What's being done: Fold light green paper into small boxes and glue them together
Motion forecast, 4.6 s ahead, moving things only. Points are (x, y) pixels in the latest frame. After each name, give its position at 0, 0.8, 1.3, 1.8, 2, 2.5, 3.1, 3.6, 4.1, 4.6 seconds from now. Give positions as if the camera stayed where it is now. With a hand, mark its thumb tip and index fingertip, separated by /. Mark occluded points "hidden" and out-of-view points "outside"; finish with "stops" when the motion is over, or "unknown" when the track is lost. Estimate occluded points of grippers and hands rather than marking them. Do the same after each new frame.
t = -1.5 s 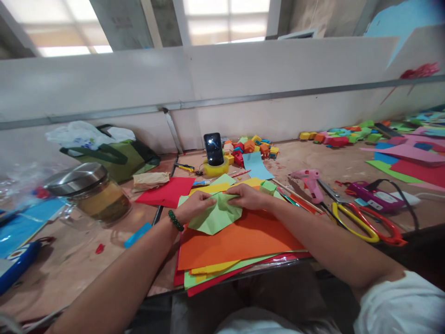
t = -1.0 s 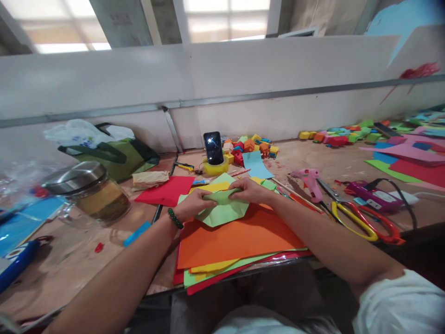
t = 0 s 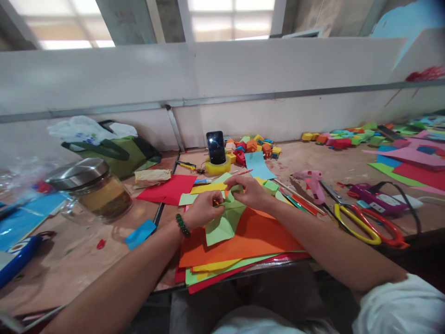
light green origami paper: (225, 217) (226, 213) (226, 214) (222, 212) (220, 199) (225, 194) (226, 194) (225, 197) (226, 200) (230, 214)
left hand: (220, 208)/(222, 206) (227, 204)/(219, 198) (225, 202)/(219, 200) (218, 199)/(216, 198) (218, 194)/(215, 193) (218, 199)/(217, 198) (216, 199)/(217, 200) (217, 203)/(217, 201) (219, 199)/(216, 198) (230, 197)/(228, 201)
right hand: (237, 194)/(224, 187) (235, 196)/(232, 193) (231, 199)/(231, 197) (234, 198)/(226, 198) (237, 191)/(228, 192) (240, 191)/(231, 197) (238, 188)/(233, 193) (237, 193)/(234, 203) (229, 203)/(220, 186) (230, 192)/(227, 170)

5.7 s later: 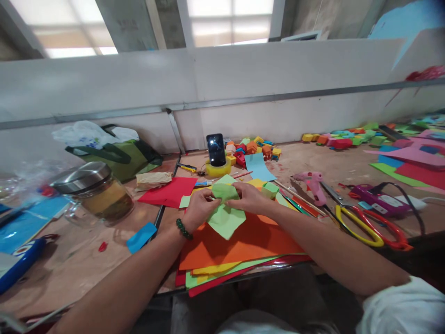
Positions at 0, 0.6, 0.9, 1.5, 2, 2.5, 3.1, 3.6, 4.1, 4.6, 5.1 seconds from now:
light green origami paper: (226, 211) (227, 201) (229, 211) (234, 209) (237, 214) (229, 203) (228, 210) (224, 203) (225, 207) (228, 209) (230, 211)
left hand: (222, 201)/(223, 200) (223, 197)/(222, 192) (224, 200)/(223, 197) (227, 201)/(226, 206) (228, 205)/(226, 210) (225, 196)/(224, 198) (218, 195)/(220, 201) (218, 200)/(224, 190) (218, 199)/(226, 189) (218, 197)/(229, 190) (220, 204)/(233, 195)
right hand: (226, 202)/(226, 196) (235, 192)/(231, 191) (235, 196)/(229, 196) (228, 196)/(227, 197) (225, 197)/(227, 198) (236, 191)/(234, 190) (232, 199)/(228, 197) (234, 196)/(227, 203) (229, 200)/(227, 206) (233, 197)/(227, 200) (234, 195)/(227, 196)

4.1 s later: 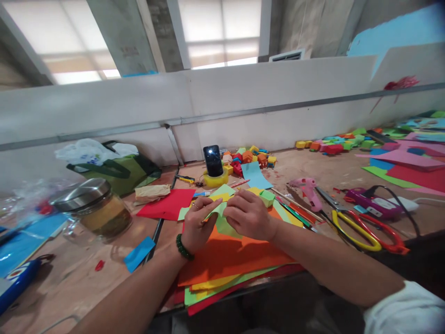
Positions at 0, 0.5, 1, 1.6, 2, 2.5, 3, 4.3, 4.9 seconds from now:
light green origami paper: (222, 218) (226, 219) (228, 222) (227, 224) (229, 229) (227, 228) (229, 226) (229, 225) (226, 224)
left hand: (216, 210)/(223, 200) (216, 208)/(226, 200) (218, 214)/(230, 205) (217, 210)/(227, 207) (219, 211)/(223, 219) (219, 210)/(221, 218) (229, 215)/(225, 223) (217, 198)/(231, 194) unknown
right hand: (226, 211)/(224, 217) (230, 207)/(224, 210) (231, 205)/(224, 206) (227, 207)/(221, 206) (226, 208)/(225, 212) (228, 209)/(226, 208) (230, 209)/(225, 211) (228, 205)/(228, 207) (231, 208)/(223, 203)

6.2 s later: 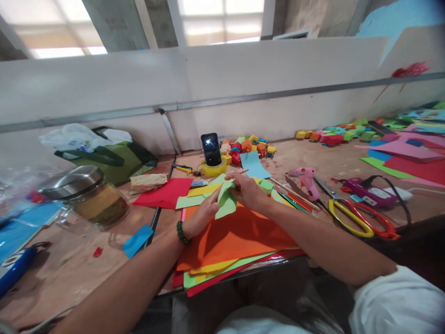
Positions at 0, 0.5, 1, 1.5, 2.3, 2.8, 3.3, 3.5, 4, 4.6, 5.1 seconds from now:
light green origami paper: (225, 199) (219, 195) (210, 194) (221, 184) (223, 203) (223, 205) (224, 200) (223, 201) (222, 209) stops
left hand: (218, 204)/(235, 183) (237, 208)/(237, 201) (219, 196)/(220, 196) (221, 193)/(221, 195) (213, 206)/(224, 201) (213, 204)/(224, 198) (214, 197)/(221, 191) (209, 196)/(218, 187) (214, 202)/(223, 196) (222, 205)/(221, 179) (224, 210)/(224, 179)
right hand: (232, 190)/(225, 181) (230, 189)/(225, 182) (222, 194)/(227, 197) (228, 193)/(224, 181) (224, 200)/(223, 200) (226, 199)/(218, 197) (226, 191)/(217, 190) (226, 194)/(218, 193) (220, 199)/(217, 198) (223, 194)/(222, 198) (223, 191)/(222, 195)

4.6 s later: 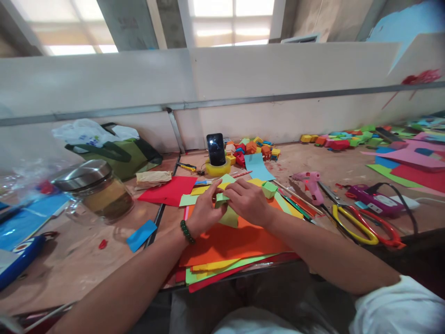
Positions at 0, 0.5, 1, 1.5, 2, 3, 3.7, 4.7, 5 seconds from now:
light green origami paper: (226, 208) (228, 209) (227, 212) (226, 212) (229, 214) (227, 218) (226, 218) (224, 201) (225, 196)
left hand: (225, 205)/(226, 179) (228, 209)/(229, 179) (227, 210)/(229, 182) (223, 202)/(230, 187) (223, 198)/(228, 196) (219, 202)/(220, 205) (219, 202)/(222, 205) (214, 199)/(222, 187) (214, 199)/(224, 186)
right hand: (227, 194)/(226, 198) (228, 191)/(226, 195) (228, 191)/(229, 197) (227, 194)/(227, 195) (228, 195)/(231, 198) (228, 200)/(227, 200) (227, 199)/(226, 203) (230, 195)/(224, 194) (237, 189)/(226, 192)

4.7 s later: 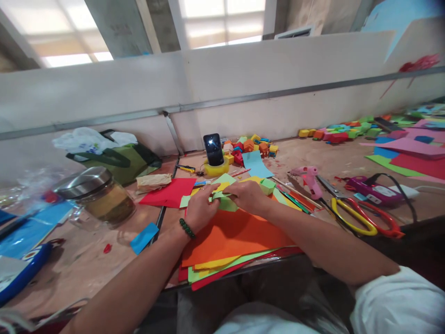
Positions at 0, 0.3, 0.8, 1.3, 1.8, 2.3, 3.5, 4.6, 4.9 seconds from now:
left hand: (214, 199)/(221, 186) (213, 198)/(222, 185) (212, 195)/(221, 181) (213, 198)/(220, 179) (214, 199)/(219, 183) (218, 202)/(227, 192) (219, 202)/(222, 203) (217, 199)/(220, 200) (214, 196)/(217, 198)

